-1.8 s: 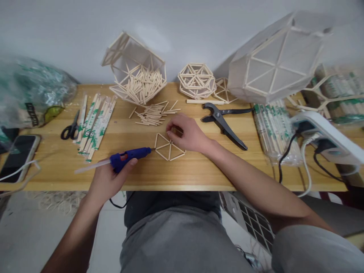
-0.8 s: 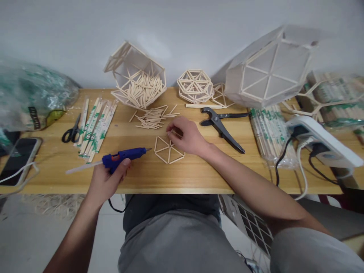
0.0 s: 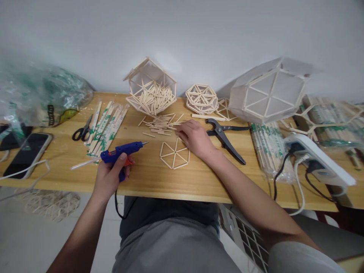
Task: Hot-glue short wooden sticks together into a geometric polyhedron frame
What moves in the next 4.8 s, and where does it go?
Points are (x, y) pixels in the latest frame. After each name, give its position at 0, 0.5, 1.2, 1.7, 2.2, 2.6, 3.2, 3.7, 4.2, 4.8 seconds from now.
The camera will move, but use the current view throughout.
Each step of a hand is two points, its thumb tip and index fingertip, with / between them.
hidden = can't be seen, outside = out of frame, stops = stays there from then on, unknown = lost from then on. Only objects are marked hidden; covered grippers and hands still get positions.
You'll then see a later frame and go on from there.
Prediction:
blue hot glue gun: (120, 152) (127, 142) (128, 134) (130, 134) stops
short wooden stick: (173, 130) (170, 132) (168, 140) stops
left hand: (126, 156)/(131, 163) (130, 144)/(134, 155) (132, 133)/(136, 146) (134, 133)/(137, 144) stops
right hand: (176, 132)/(175, 135) (175, 133)/(171, 134) (171, 138)/(167, 139) (172, 139)/(170, 141) (173, 137)/(171, 140) (168, 139)/(166, 141) stops

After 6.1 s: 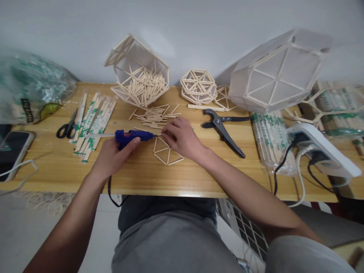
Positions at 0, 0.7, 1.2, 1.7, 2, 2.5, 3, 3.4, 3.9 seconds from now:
blue hot glue gun: (131, 136) (141, 135) (151, 136) (150, 135) (150, 135) (146, 135) (118, 136) stops
left hand: (138, 143)/(130, 152) (147, 139)/(143, 146) (157, 140)/(153, 138) (157, 139)/(152, 140) (157, 139)/(151, 142) (152, 139)/(147, 142) (125, 139)/(128, 148) stops
right hand: (163, 133)/(162, 136) (178, 131)/(169, 131) (181, 130)/(167, 129) (181, 130)/(167, 130) (181, 130)/(167, 130) (181, 130)/(167, 130) (180, 129)/(167, 129) (180, 131)/(166, 129) (175, 133)/(164, 132)

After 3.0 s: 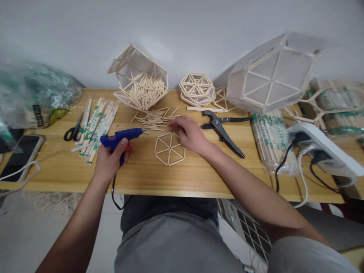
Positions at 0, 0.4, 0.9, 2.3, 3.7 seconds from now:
blue hot glue gun: (120, 138) (120, 138) (122, 139) (133, 138) (132, 137)
left hand: (127, 141)/(130, 150) (126, 141)/(130, 149) (128, 142)/(131, 149) (137, 142)/(133, 153) (138, 143)/(131, 154)
right hand: (180, 131)/(167, 130) (180, 133)/(166, 131) (175, 135)/(164, 134) (162, 141)/(161, 138) (162, 141)/(161, 139)

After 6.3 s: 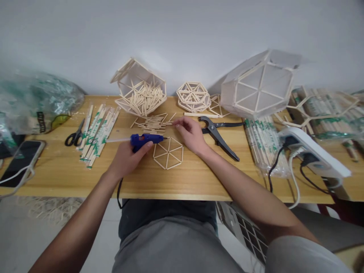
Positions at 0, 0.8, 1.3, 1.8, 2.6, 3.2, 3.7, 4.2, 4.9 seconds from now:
blue hot glue gun: (144, 140) (150, 138) (149, 138) (148, 139) (151, 139) (133, 150) (145, 157) (149, 154) (147, 150)
left hand: (150, 144)/(146, 151) (156, 141)/(153, 145) (156, 141)/(152, 145) (155, 143)/(150, 148) (157, 144)/(153, 146) (140, 155)/(136, 163) (152, 162)/(148, 162) (156, 160)/(148, 159) (156, 157)/(148, 157)

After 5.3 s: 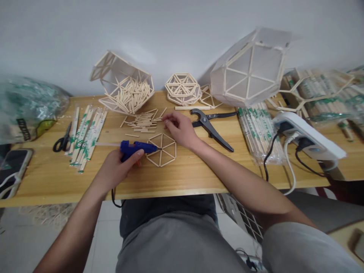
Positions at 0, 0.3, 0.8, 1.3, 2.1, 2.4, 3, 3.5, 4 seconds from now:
blue hot glue gun: (136, 149) (135, 149) (135, 149) (135, 147) (136, 145) (136, 146) (115, 157) (140, 156) (141, 153)
left hand: (143, 153)/(137, 165) (142, 153)/(135, 166) (141, 153)/(130, 167) (141, 152)/(137, 166) (141, 150)/(138, 164) (141, 150)/(138, 164) (120, 162)/(121, 173) (147, 161)/(142, 169) (149, 159)/(143, 163)

